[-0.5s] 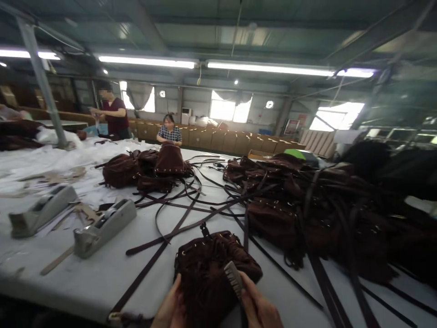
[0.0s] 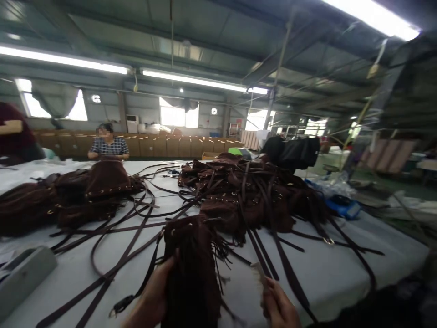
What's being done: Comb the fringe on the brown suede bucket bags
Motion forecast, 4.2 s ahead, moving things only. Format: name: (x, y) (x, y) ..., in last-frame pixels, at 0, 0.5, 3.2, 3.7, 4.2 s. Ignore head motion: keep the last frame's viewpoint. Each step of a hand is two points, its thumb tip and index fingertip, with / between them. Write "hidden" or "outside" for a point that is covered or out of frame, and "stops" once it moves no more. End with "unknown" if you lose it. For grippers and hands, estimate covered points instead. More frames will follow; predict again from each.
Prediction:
small gray comb: (259, 276) (249, 293) hidden outside hidden
brown suede fringed bucket bag: (191, 272) (208, 297) (257, 300) (242, 299) (247, 299)
left hand: (182, 256)/(190, 251) (185, 271)/(196, 266) (249, 291)/(249, 297) outside outside
right hand: (261, 292)/(254, 281) (257, 295)/(248, 288) unknown

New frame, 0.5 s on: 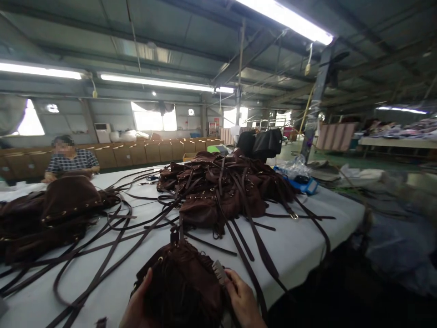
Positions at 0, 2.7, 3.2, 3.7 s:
small gray comb: (220, 273) hidden (267, 309) hidden
brown suede fringed bucket bag: (183, 287) (227, 278) (217, 281) (220, 279)
left hand: (159, 269)/(172, 262) (219, 272)/(221, 277) outside/(253, 323) (227, 322)/(233, 326)

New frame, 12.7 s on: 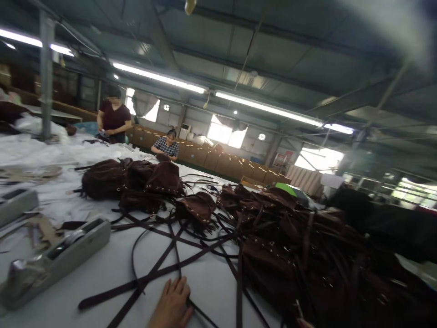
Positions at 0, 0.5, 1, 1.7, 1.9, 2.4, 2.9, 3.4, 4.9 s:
brown suede fringed bucket bag: (272, 273) (323, 302) outside outside outside outside (200, 280) (199, 327) outside

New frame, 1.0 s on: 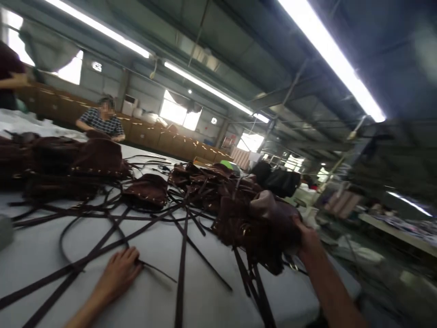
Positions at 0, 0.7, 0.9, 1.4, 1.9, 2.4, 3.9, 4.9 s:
small gray comb: hidden hidden hidden (279, 215) (212, 255) (227, 226) (248, 241) (217, 310)
brown suede fringed bucket bag: (259, 228) (291, 252) (298, 255) (212, 243) (145, 238) (146, 269) (178, 293) (176, 313)
left hand: (139, 263)/(140, 252) (141, 256)/(139, 244) (165, 236)/(162, 228) (231, 250)/(222, 236) (137, 241)/(138, 230) (132, 267)/(136, 249) (176, 258)/(169, 242) (187, 290)/(205, 282)
right hand: (295, 217)/(295, 219) (354, 244)/(348, 245) (372, 249)/(361, 246) (270, 224)/(271, 245) (217, 269)/(211, 233) (214, 246)/(215, 253) (240, 243)/(239, 248) (216, 324)/(214, 308)

